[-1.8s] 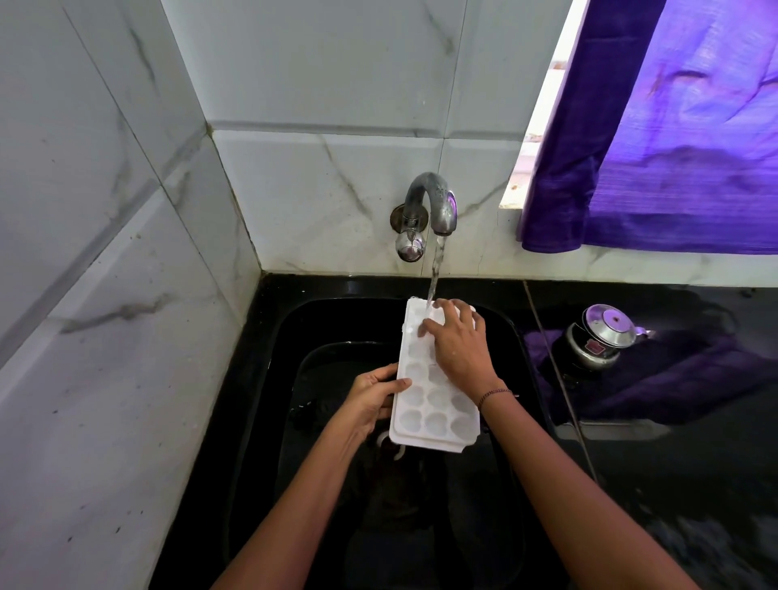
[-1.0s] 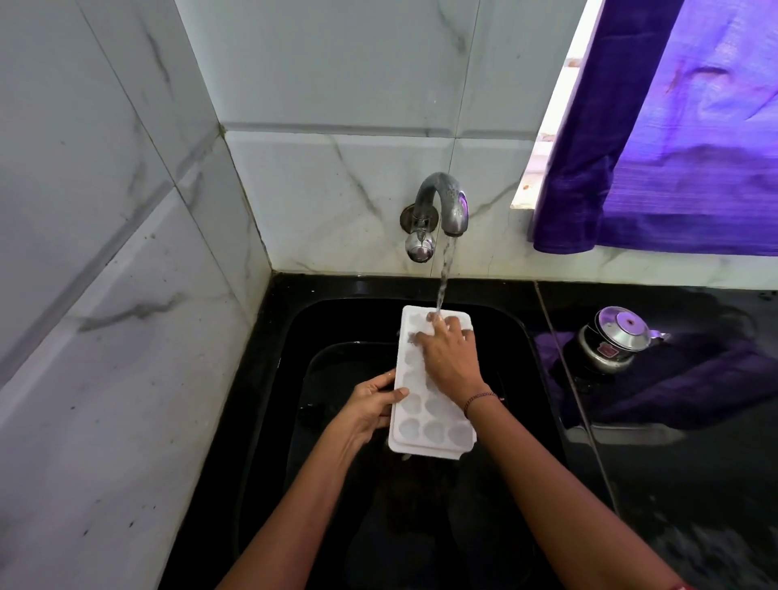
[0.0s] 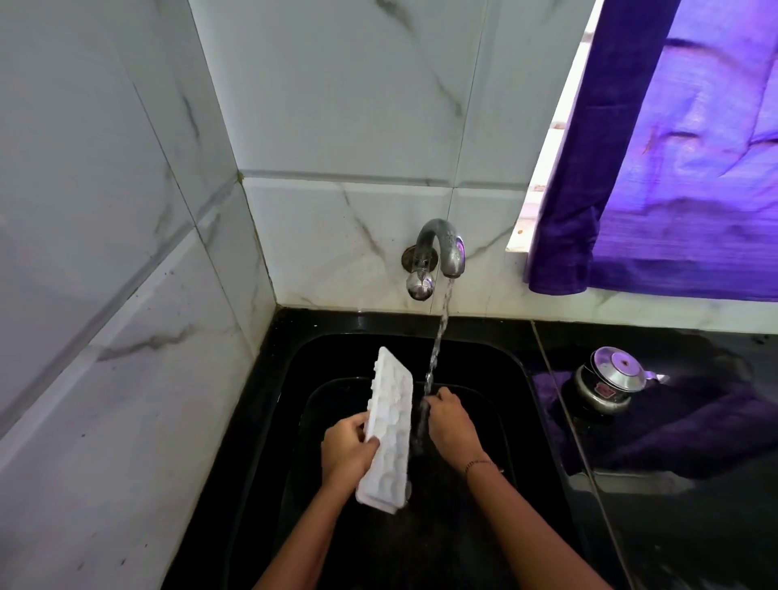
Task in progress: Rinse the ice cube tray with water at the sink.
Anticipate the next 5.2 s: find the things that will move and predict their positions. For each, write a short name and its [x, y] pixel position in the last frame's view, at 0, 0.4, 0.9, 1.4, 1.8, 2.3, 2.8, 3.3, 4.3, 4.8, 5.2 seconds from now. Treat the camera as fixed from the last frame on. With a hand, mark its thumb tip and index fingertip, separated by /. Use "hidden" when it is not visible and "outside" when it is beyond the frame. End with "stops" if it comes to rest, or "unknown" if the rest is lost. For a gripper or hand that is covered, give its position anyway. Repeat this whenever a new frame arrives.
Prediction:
white ice cube tray: [388, 428] [409, 431] [412, 433] [421, 425] [424, 436] [428, 441] [443, 443] [442, 443] [424, 426] [405, 411] [415, 396]
left hand: [374, 441]/[380, 418] [382, 442]/[386, 424] [386, 442]/[388, 422] [396, 436]/[397, 416] [399, 445]/[403, 427] [401, 451]/[406, 432] [415, 448]/[419, 430] [417, 447]/[419, 429] [399, 436]/[399, 418] [386, 409]/[387, 413] [396, 363]/[399, 375]
right hand: [436, 411]/[425, 404] [433, 380]/[429, 369] [430, 379]/[434, 368] [429, 362]/[424, 349] [428, 375]/[426, 366] [431, 382]/[430, 373] [430, 373]/[427, 367] [426, 379]/[429, 369] [422, 390]/[439, 358] [395, 455]/[387, 418] [430, 374]/[440, 361]

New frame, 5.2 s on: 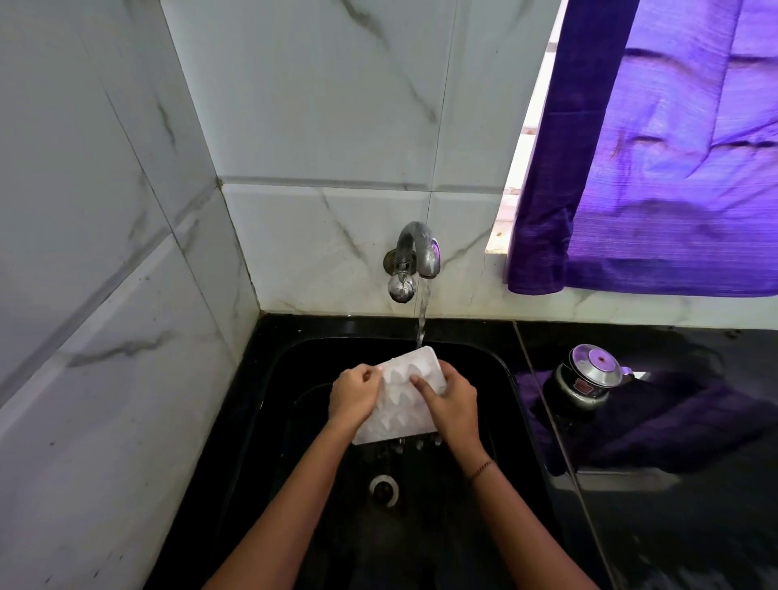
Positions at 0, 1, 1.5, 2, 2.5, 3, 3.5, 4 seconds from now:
white ice cube tray: [396, 397] [395, 401] [400, 392] [427, 366] [408, 387] [385, 390] [379, 391] [392, 385]
left hand: [377, 365]/[381, 376] [338, 441]/[346, 431] [352, 435]/[353, 419] [367, 422]/[377, 402] [358, 428]/[359, 410] [341, 437]/[339, 421] [338, 438]/[336, 422] [353, 432]/[350, 416]
right hand: [410, 374]/[420, 361] [418, 346]/[425, 357] [421, 336]/[443, 309] [360, 422]/[368, 385] [395, 418]/[393, 385] [435, 348]/[437, 335] [417, 367]/[427, 358] [415, 372]/[421, 364]

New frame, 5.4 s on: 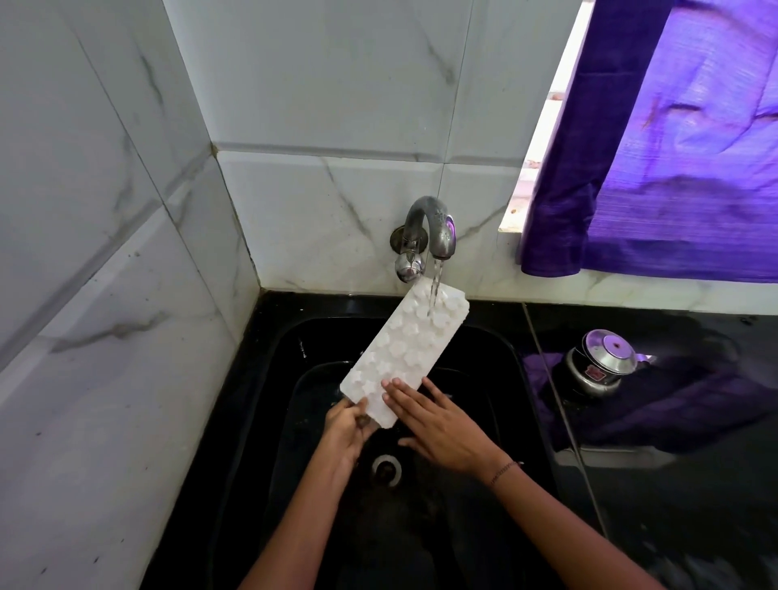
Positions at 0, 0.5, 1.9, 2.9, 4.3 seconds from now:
white ice cube tray: [406, 352] [384, 373] [426, 384] [368, 402] [403, 409]
left hand: [370, 403]/[375, 391] [339, 417]/[339, 400] [346, 381]/[359, 373] [285, 402]/[303, 397] [326, 414]/[324, 400]
right hand: [398, 436]/[388, 390] [411, 336]/[431, 297] [444, 359]/[464, 336] [434, 308]/[446, 293] [475, 393]/[474, 390]

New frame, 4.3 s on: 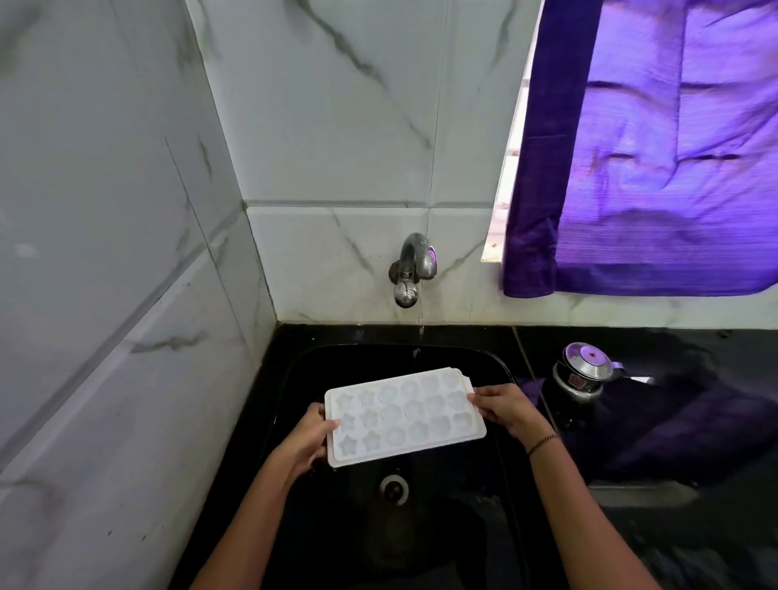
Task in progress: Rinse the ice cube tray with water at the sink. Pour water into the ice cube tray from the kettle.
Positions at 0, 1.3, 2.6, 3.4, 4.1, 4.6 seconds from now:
white ice cube tray: [404, 416] [400, 394] [545, 448] [609, 456] stops
small steel kettle: [582, 371] [582, 371] [582, 371] [582, 371] [584, 368] [594, 357]
left hand: [336, 421]/[334, 411] [320, 411]/[318, 399] [466, 445]/[475, 448] [536, 445]/[548, 450] [565, 351]/[568, 358] [568, 339]/[576, 342]
right hand: [467, 400]/[467, 399] [492, 395]/[484, 389] [631, 423]/[617, 425] [688, 435]/[677, 442] [600, 355]/[603, 366] [605, 339]/[618, 356]

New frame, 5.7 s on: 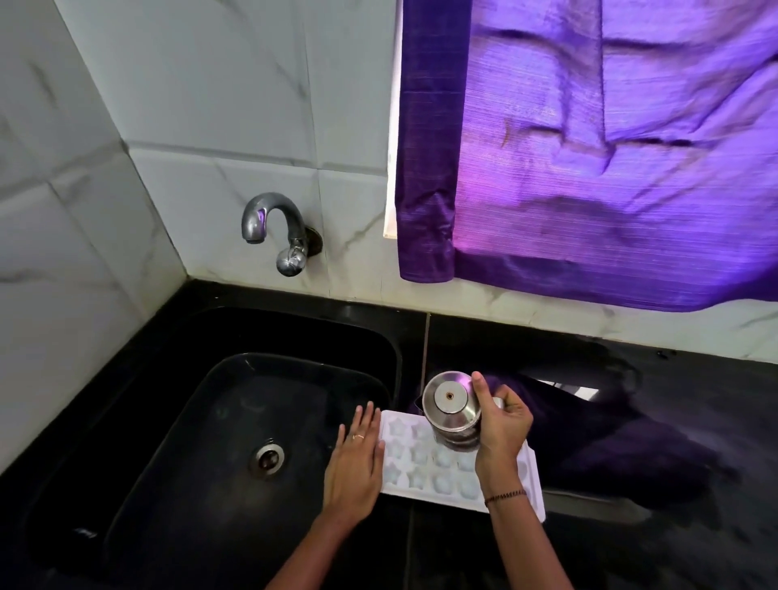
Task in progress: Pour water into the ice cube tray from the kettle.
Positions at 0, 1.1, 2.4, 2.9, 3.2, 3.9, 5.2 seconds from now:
small steel kettle: [456, 410] [444, 405] [474, 412] [472, 416] [469, 418] [468, 416] [493, 420]
right hand: [475, 375]/[492, 409] [451, 370]/[469, 400] [497, 377]/[514, 411] [484, 380]/[505, 415] [480, 382]/[500, 416] [475, 382]/[493, 412] [501, 385]/[519, 416]

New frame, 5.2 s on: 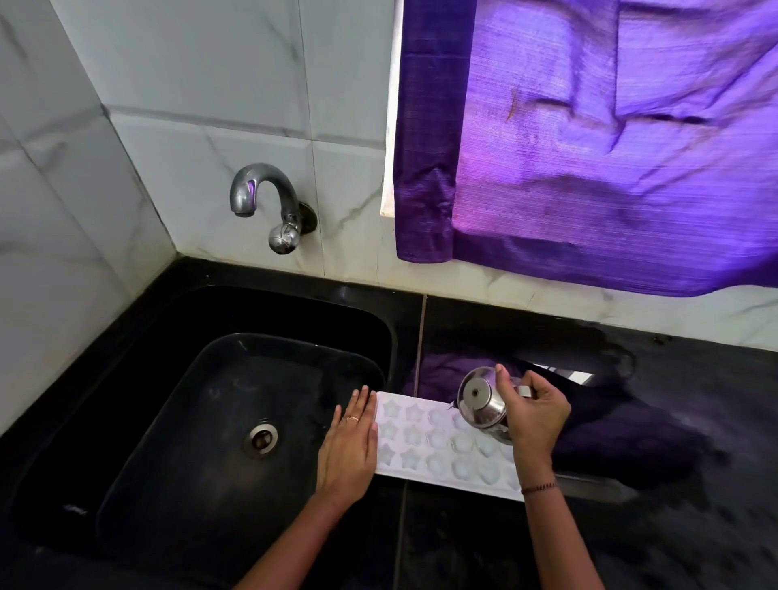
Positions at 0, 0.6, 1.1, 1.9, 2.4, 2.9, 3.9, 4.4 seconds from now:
small steel kettle: [489, 403] [495, 402] [510, 406] [519, 409] [518, 409] [537, 416] [539, 420] [558, 427]
right hand: [497, 368]/[515, 399] [505, 367]/[526, 403] [529, 372]/[549, 410] [530, 375]/[551, 413] [531, 375]/[549, 414] [560, 383]/[577, 424] [551, 389]/[567, 426] [587, 396]/[607, 440]

